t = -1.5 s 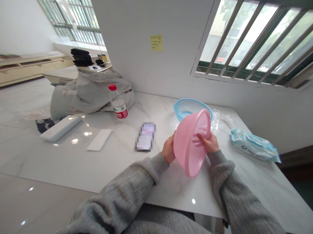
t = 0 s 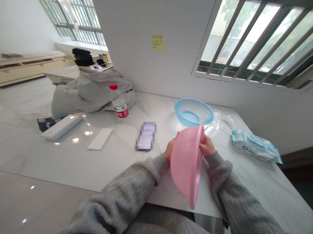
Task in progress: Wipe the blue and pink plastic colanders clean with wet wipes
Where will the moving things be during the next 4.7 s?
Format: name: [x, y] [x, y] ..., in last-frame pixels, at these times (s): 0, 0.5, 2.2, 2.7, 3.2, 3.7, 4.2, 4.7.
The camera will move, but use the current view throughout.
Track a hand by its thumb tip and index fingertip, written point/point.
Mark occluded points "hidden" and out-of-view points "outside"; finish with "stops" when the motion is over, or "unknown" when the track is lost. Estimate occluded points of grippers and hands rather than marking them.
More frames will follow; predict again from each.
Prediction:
pink plastic colander: [188, 163] [188, 164] [233, 157] [213, 146] [201, 161] [199, 142] [210, 118] [210, 131]
white wet wipe: hidden hidden [185, 144] [175, 135] [180, 142] [184, 147] [188, 152] [185, 148]
left hand: [188, 139]/[188, 141] [182, 132]/[188, 138] [185, 133]/[193, 128] [177, 129]/[179, 115] [171, 124]/[182, 118] [177, 128]/[181, 120] [185, 135]/[193, 140] [190, 140]/[190, 138]

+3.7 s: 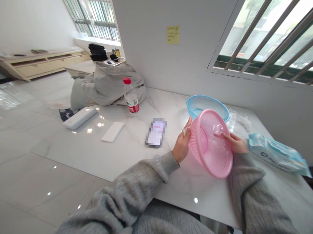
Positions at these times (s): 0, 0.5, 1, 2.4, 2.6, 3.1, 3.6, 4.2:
pink plastic colander: [211, 143] [225, 119] [224, 133] [227, 140] [219, 134] [214, 130] stops
white wet wipe: [196, 147] [198, 153] [195, 148] [207, 143] [210, 134] [213, 134] [202, 142] [205, 141]
left hand: [191, 127]/[194, 118] [197, 135]/[205, 141] [203, 140]/[202, 138] [198, 136]/[196, 130] [199, 137]/[200, 138] [196, 137]/[201, 140] [195, 133]/[200, 138] [198, 141]/[199, 140]
right hand: [220, 134]/[221, 132] [235, 130]/[235, 127] [237, 132]/[229, 126] [215, 133]/[210, 142] [224, 135]/[214, 143] [216, 132]/[212, 133] [209, 136]/[209, 141] [225, 131]/[222, 133]

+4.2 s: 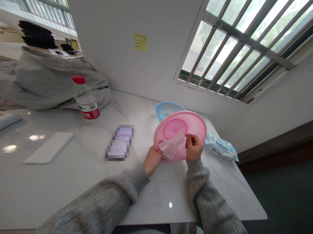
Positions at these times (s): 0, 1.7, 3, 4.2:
pink plastic colander: [180, 135] [175, 129] [173, 124] [185, 125]
white wet wipe: [173, 146] [167, 146] [166, 144] [175, 154]
left hand: [166, 146]/[167, 145] [162, 139]/[163, 143] [155, 135]/[156, 132] [150, 130]/[157, 126]
right hand: [188, 135]/[186, 136] [162, 155]/[161, 141] [167, 148]/[164, 140] [172, 151]/[168, 145]

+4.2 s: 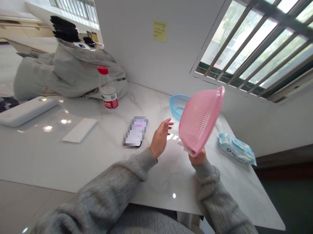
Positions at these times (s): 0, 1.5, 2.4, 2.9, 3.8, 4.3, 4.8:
pink plastic colander: [201, 121] [186, 129] [189, 127] [191, 128] [185, 132] [186, 133] [183, 130]
white wet wipe: [187, 148] [208, 145] [205, 149] [204, 150] hidden hidden hidden
left hand: [165, 122]/[171, 120] [176, 135]/[185, 137] [164, 127]/[176, 131] [168, 129]/[181, 132] [164, 125]/[172, 130] [167, 124]/[173, 131] [159, 123]/[166, 123]
right hand: [185, 145]/[180, 139] [212, 132]/[202, 127] [203, 132]/[200, 127] [201, 135]/[203, 133] [200, 135]/[202, 133] [200, 135]/[200, 135] unknown

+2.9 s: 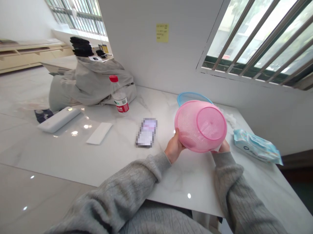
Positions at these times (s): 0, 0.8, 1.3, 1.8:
pink plastic colander: [201, 126] [195, 131] [196, 131] [192, 128]
left hand: [177, 128]/[190, 130] [172, 124]/[181, 129] [175, 124]/[182, 130] [167, 123]/[174, 123]

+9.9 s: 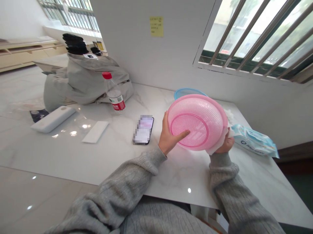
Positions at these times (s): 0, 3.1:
pink plastic colander: [197, 122] [190, 126]
white wet wipe: [219, 142] [213, 147]
right hand: [228, 128]/[218, 130] [212, 143]/[207, 150]

